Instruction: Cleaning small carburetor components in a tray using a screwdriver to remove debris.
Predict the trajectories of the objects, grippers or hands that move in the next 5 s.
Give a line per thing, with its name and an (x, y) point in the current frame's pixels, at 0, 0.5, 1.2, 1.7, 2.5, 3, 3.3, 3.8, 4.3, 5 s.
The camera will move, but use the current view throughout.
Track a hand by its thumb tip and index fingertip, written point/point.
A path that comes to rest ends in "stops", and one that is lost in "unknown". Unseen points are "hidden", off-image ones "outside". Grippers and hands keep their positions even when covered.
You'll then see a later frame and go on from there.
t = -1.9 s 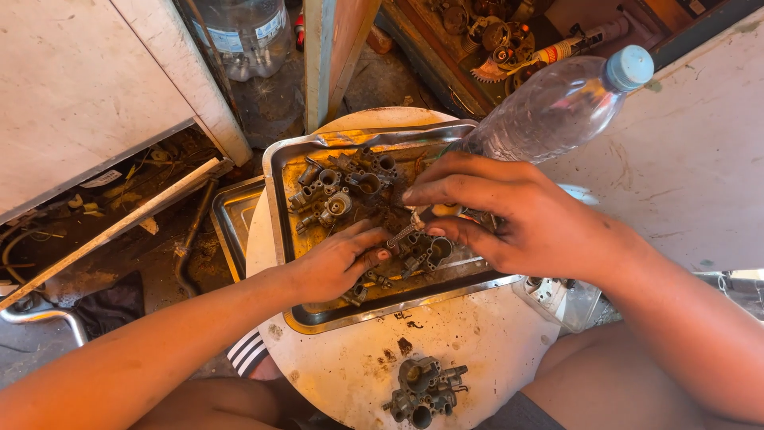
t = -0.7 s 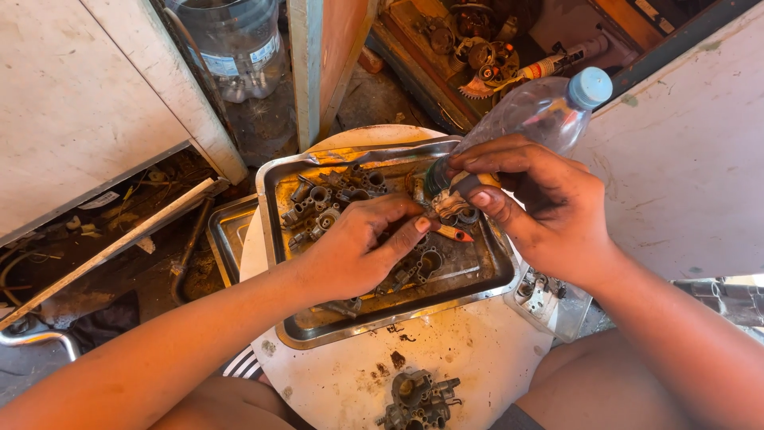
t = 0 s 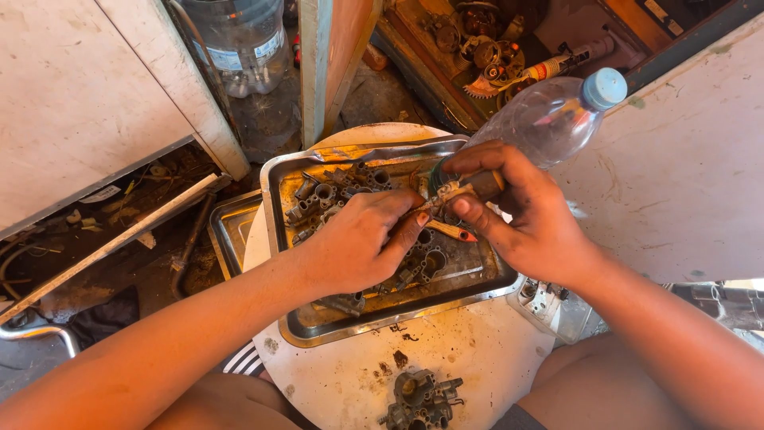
screwdriver with orange and black handle: (466, 190) (461, 207) (456, 219) (455, 181) (443, 179) (438, 188) (431, 196) (427, 236) (433, 232) (438, 211)
left hand: (422, 220)/(415, 227) (416, 223)/(411, 208) (402, 223)/(414, 215) (387, 237)/(384, 242) (406, 218)/(413, 224) (402, 201)/(408, 220) (400, 210)/(402, 205) (374, 223)/(382, 217) (372, 228)/(385, 222) (394, 226)/(404, 224)
right hand: (460, 200)/(457, 172) (462, 217)/(468, 192) (452, 228)/(461, 210) (441, 194)/(444, 152) (440, 188)/(434, 152) (429, 194)/(433, 164) (433, 214)/(426, 179) (415, 254)/(412, 212) (422, 248)/(409, 216) (433, 236)/(435, 198)

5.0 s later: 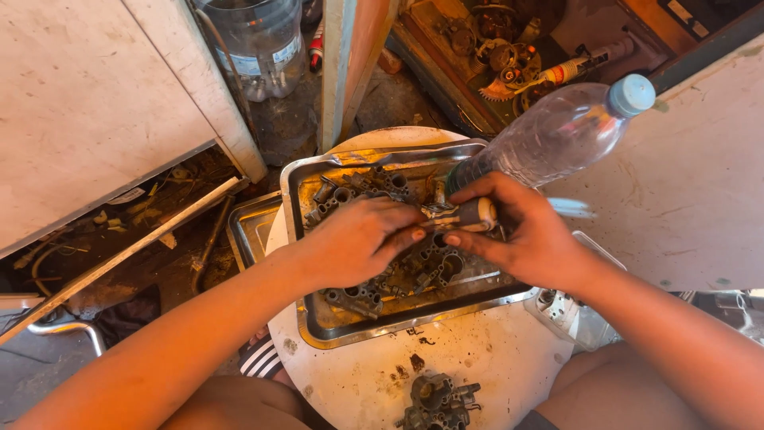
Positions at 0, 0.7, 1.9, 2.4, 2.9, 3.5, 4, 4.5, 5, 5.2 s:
screwdriver with orange and black handle: (460, 216) (449, 196) (442, 189) (440, 193) (443, 201) (421, 157) (499, 190) (473, 187) (474, 176) (447, 188)
left hand: (416, 231)/(424, 228) (432, 221)/(411, 244) (426, 214)/(429, 241) (433, 220)/(439, 232) (433, 226)/(433, 241) (392, 204)/(387, 236) (421, 220)/(412, 255) (407, 218)/(399, 249) (410, 247)/(399, 236) (395, 274)/(386, 240)
right hand: (454, 241)/(457, 203) (434, 213)/(436, 169) (425, 218)/(430, 164) (439, 226)/(429, 202) (440, 212)/(437, 188) (398, 185)/(445, 112) (439, 210)/(415, 210) (432, 215)/(418, 213) (452, 206)/(432, 218) (426, 216)/(414, 226)

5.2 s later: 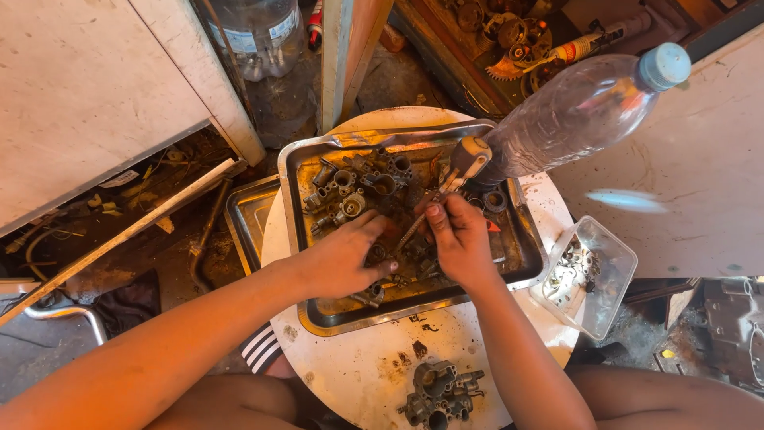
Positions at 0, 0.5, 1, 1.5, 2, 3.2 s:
screwdriver with orange and black handle: (456, 173) (464, 172) (459, 186) (437, 178) (447, 205) (422, 204)
left hand: (400, 264)/(390, 228) (386, 266)/(378, 234) (387, 271)/(382, 236) (391, 258)/(394, 246) stops
right hand: (433, 203)/(420, 213) (435, 201)/(431, 213) (427, 215)/(426, 221) (409, 223)/(402, 201) (410, 235)/(408, 228) (440, 164)/(429, 175)

